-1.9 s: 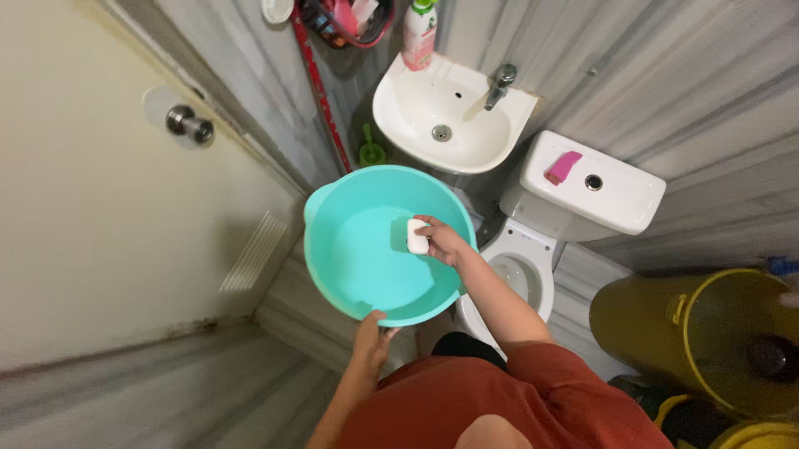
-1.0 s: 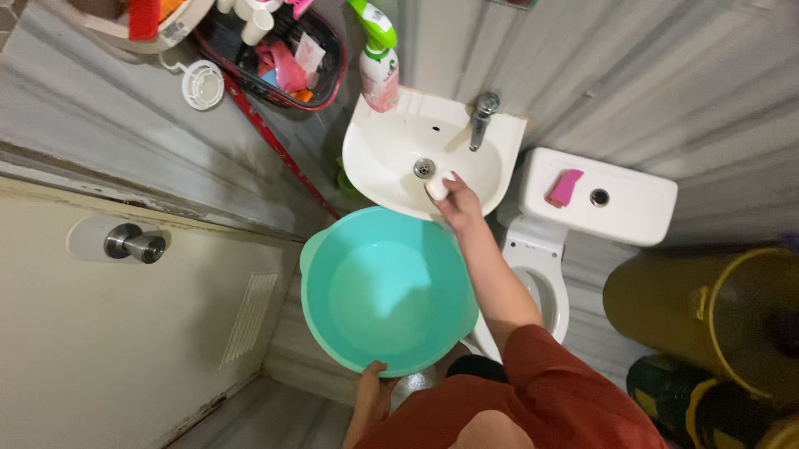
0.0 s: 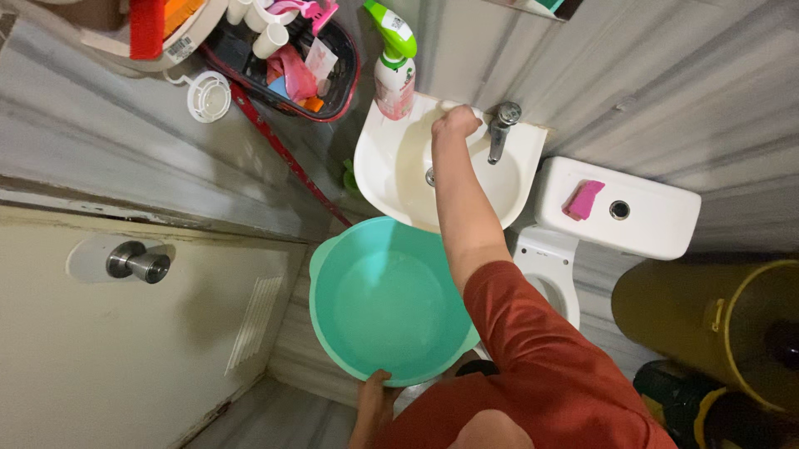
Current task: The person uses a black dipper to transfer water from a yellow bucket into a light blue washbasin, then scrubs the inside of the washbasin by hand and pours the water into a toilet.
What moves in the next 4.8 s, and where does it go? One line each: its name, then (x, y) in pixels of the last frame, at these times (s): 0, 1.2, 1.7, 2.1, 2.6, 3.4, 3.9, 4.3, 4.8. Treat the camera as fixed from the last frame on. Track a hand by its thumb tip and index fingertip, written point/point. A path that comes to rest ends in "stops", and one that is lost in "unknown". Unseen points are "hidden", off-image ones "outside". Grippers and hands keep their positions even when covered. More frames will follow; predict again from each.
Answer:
light blue plastic washbasin: (393, 301) (419, 327) (534, 364) (603, 371) (643, 363) (648, 353) (633, 350) (623, 351) (605, 354)
black water dipper: (784, 345) (784, 345) (784, 345) (784, 345) (784, 345) (780, 328) outside (760, 368) outside
white soap bar: (477, 125) (460, 113) (460, 113) hidden hidden hidden hidden hidden hidden
left hand: (387, 372)/(383, 369) (417, 396)/(415, 387) (504, 428)/(488, 401) (577, 424)/(567, 408) (644, 435)/(628, 420) (650, 426)/(645, 421) (630, 421)/(616, 409) (616, 423)/(605, 413) (605, 427)/(598, 419)
right hand: (461, 108)/(481, 118) (434, 353)/(417, 338) (540, 389)/(546, 349) (753, 388)/(765, 379) (759, 356)/(753, 362) (740, 336)/(744, 346) (779, 381)/(785, 393) (730, 404)/(727, 403) outside

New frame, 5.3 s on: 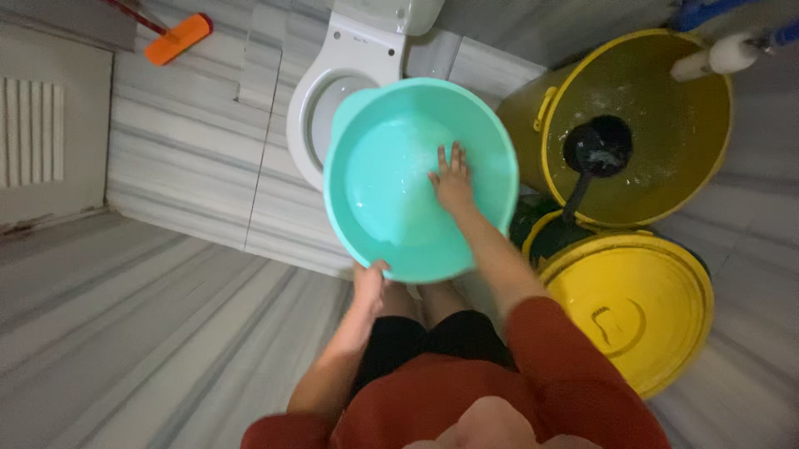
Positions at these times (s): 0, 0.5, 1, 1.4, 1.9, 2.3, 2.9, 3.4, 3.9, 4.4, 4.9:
light blue plastic washbasin: (421, 181) (403, 171) (407, 143) (374, 108) (343, 81) (318, 82) (238, 92) (319, 140) (381, 151) (429, 143) (437, 132)
black water dipper: (597, 150) (597, 150) (597, 150) (597, 150) (597, 150) (597, 150) (597, 150) (597, 150) (597, 150) (597, 150) (647, 75)
left hand: (386, 264)/(380, 249) (371, 262)/(366, 249) (373, 249)/(369, 233) (352, 244)/(342, 219) (336, 230)/(323, 208) (318, 225)/(277, 194) (260, 242)/(173, 220) (289, 266)/(216, 271) (370, 237)/(342, 212) (408, 222)/(402, 208) (414, 214)/(407, 198)
right hand: (434, 176)/(440, 152) (426, 231)/(422, 230) (341, 188)/(325, 157) (424, 54)/(419, 35) (393, 153)/(395, 137) (399, 149)/(394, 127) (332, 121)/(325, 115) (319, 147)/(321, 142) (500, 166)/(506, 153) (604, 169)/(620, 159) (597, 147)/(614, 145)

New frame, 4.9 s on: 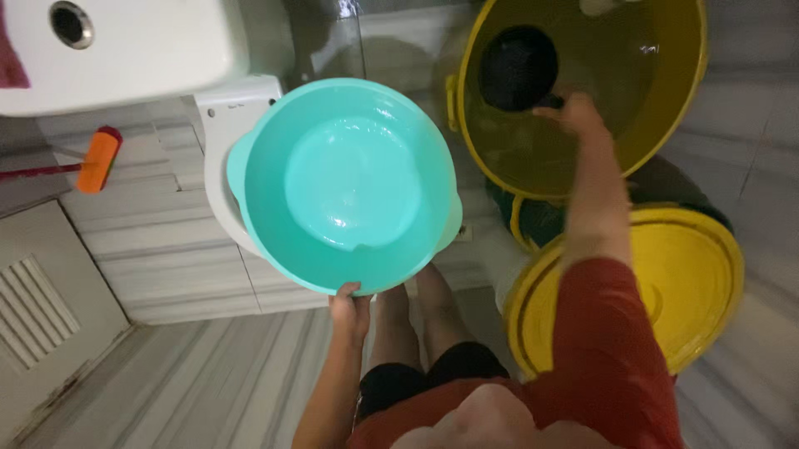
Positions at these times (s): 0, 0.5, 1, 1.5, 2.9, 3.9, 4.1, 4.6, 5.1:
light blue plastic washbasin: (347, 187) (337, 195) (322, 216) (293, 226) (278, 291) (181, 304) (159, 320) (158, 316) (220, 297)
black water dipper: (519, 70) (510, 129) (445, 217) (379, 302) (597, 380) stops
left hand: (356, 287)/(347, 266) (348, 295)/(340, 278) (335, 306)/(317, 286) (320, 310)/(293, 298) (299, 406)/(269, 369) (261, 418)/(225, 381) (248, 432)/(207, 394) (255, 423)/(206, 390) (281, 417)/(259, 372)
right hand: (535, 115)/(558, 98) (509, 151)/(519, 157) (466, 219)/(476, 223) (434, 279)/(456, 257) (230, 291)/(194, 263) (269, 327)/(235, 316) (320, 255)/(321, 246) (318, 275)/(326, 260) (170, 438)/(130, 438)

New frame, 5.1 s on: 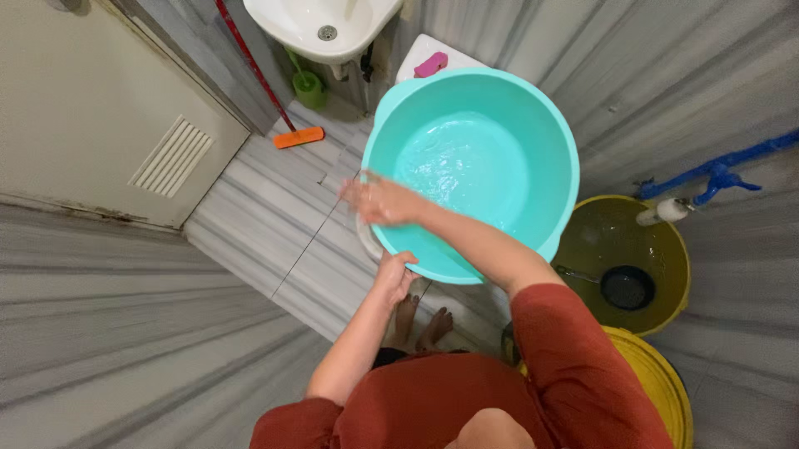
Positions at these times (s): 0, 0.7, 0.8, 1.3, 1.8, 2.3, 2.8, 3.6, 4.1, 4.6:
light blue plastic washbasin: (469, 175) (446, 174) (448, 173) (447, 175) (442, 181) (407, 146) (423, 135) (440, 144) (426, 204) (551, 172)
left hand: (416, 260)/(410, 239) (406, 257)/(378, 226) (406, 257)/(379, 226) (404, 262)/(377, 231) (408, 262)/(380, 233) (387, 235)/(363, 212) (399, 212)/(398, 200) (422, 165)/(419, 162) (443, 162)/(438, 154) (489, 187)/(485, 168)
right hand: (363, 222)/(346, 206) (466, 235)/(467, 232) (432, 250)/(436, 240) (388, 219)/(379, 215) (473, 194)/(469, 170) (496, 190)/(538, 173) (493, 209)/(495, 205) (504, 224)/(509, 216) (506, 245)/(522, 229) (528, 283)/(537, 281)

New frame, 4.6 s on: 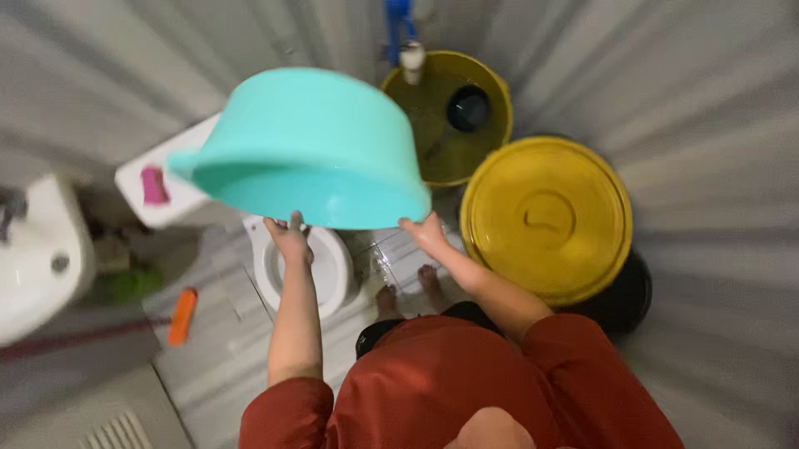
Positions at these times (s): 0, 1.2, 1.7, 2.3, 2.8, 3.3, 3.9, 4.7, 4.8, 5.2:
light blue plastic washbasin: (310, 152) (568, 214) stops
black water dipper: (467, 111) (467, 111) (467, 111) (467, 111) (456, 124) (451, 119) (430, 128) (457, 101) (468, 97) (519, 110)
left hand: (295, 212)/(277, 203) (493, 198)/(490, 180) (458, 196)/(456, 203) (437, 182)/(436, 189) (446, 161)/(427, 157) (431, 152)/(430, 155) (409, 134)/(407, 143) (449, 133)/(455, 146) (456, 130)/(460, 145) (497, 142)/(497, 157)
right hand: (404, 222)/(409, 210) (552, 283)/(542, 280) (538, 311)/(521, 304) (456, 267)/(450, 265) (432, 201)/(428, 199) (438, 157)/(423, 165) (428, 159)/(428, 162) (433, 152)/(431, 157) (439, 148)/(438, 156) (473, 163)/(475, 166)

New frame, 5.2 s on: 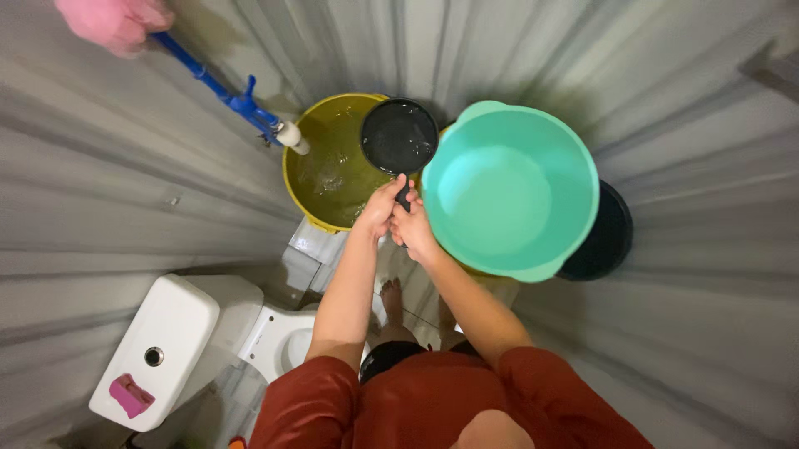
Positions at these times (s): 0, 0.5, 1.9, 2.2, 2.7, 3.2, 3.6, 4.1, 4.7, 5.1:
black water dipper: (399, 140) (456, 155) (388, 114) (356, 156) (350, 170) (330, 181) (338, 164) (368, 140) (473, 152) (480, 166)
left hand: (402, 174)/(411, 185) (453, 189)/(455, 202) (404, 184)/(410, 185) (360, 197)/(375, 200) (352, 211)/(362, 217) (338, 206)/(350, 217) (318, 194)/(328, 193) (348, 166)/(358, 152) (428, 161)/(441, 153) (429, 159)/(443, 157)
right hand: (392, 204)/(396, 206) (435, 217)/(439, 220) (404, 198)/(405, 208) (368, 198)/(373, 203) (362, 211)/(370, 207) (350, 213)/(347, 219) (350, 209)/(357, 218) (371, 199)/(379, 213) (464, 214)/(466, 234) (485, 218)/(478, 232)

